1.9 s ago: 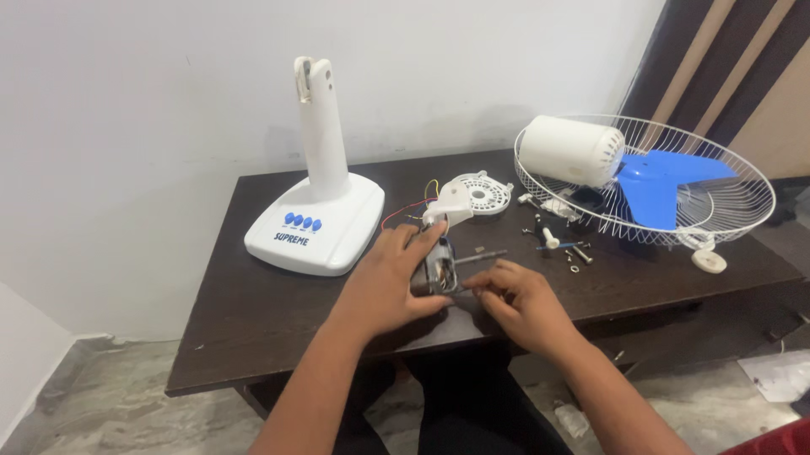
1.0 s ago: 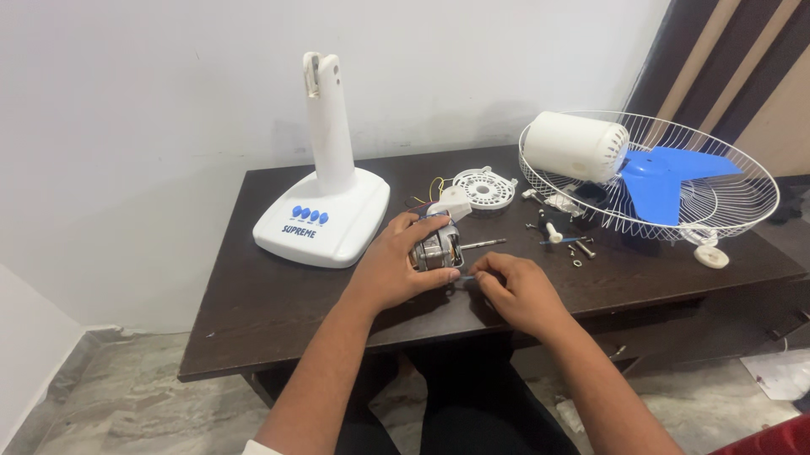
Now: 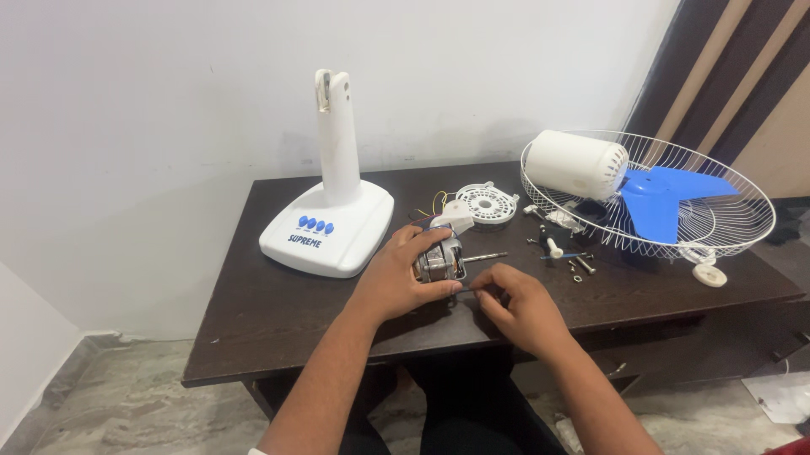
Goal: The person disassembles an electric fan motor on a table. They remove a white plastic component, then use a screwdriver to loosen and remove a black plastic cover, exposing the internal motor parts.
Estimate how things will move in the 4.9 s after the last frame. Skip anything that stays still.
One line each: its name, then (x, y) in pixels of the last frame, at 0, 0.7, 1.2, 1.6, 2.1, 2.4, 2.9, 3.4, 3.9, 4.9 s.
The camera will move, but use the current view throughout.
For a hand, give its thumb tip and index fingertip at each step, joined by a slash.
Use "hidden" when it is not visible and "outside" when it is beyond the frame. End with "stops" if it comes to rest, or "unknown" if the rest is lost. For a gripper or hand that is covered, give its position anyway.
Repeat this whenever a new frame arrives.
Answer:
left hand: (458, 292)/(447, 233) (458, 289)/(439, 224) (434, 271)/(395, 247) (407, 290)/(388, 272) (410, 292)/(391, 271) stops
right hand: (480, 294)/(480, 288) (481, 296)/(476, 289) (476, 289)/(481, 295) (478, 295)/(477, 290) (475, 297)/(466, 287) (474, 301)/(470, 293) (472, 299)/(470, 294) (471, 308)/(458, 292) (473, 303)/(471, 292) (473, 308)/(461, 292)

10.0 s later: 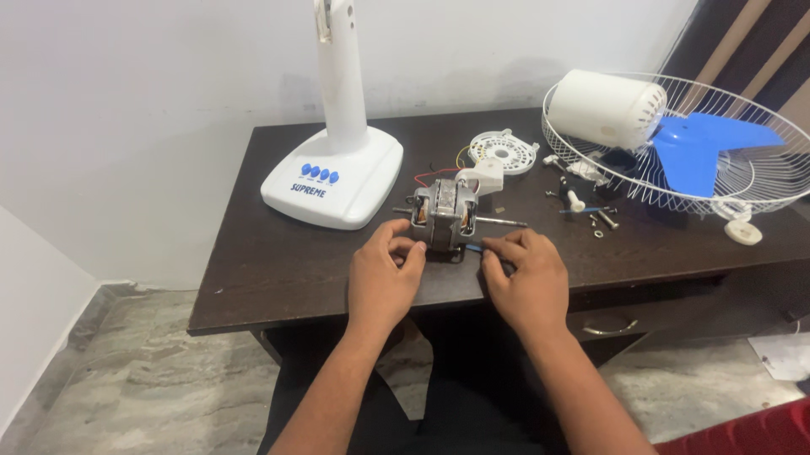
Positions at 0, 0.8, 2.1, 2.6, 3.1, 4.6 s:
right hand: (488, 252)/(486, 241) (462, 252)/(472, 251) (463, 254)/(472, 255) (464, 252)/(472, 249) stops

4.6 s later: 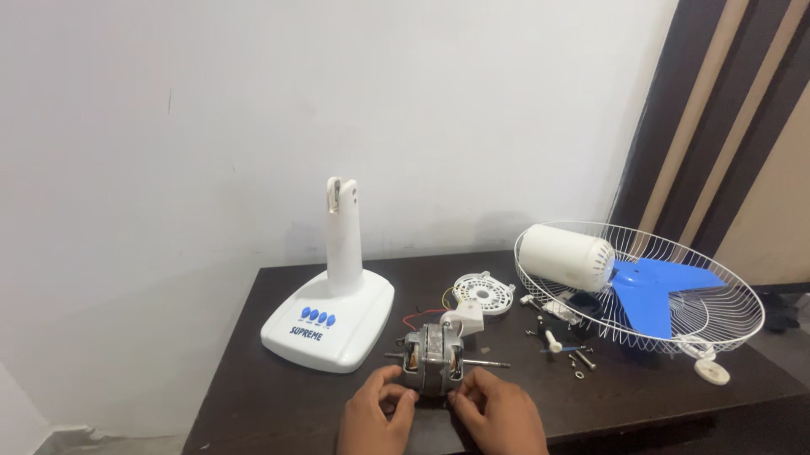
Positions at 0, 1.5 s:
left hand: (413, 392)/(398, 365) (462, 350)/(441, 328)

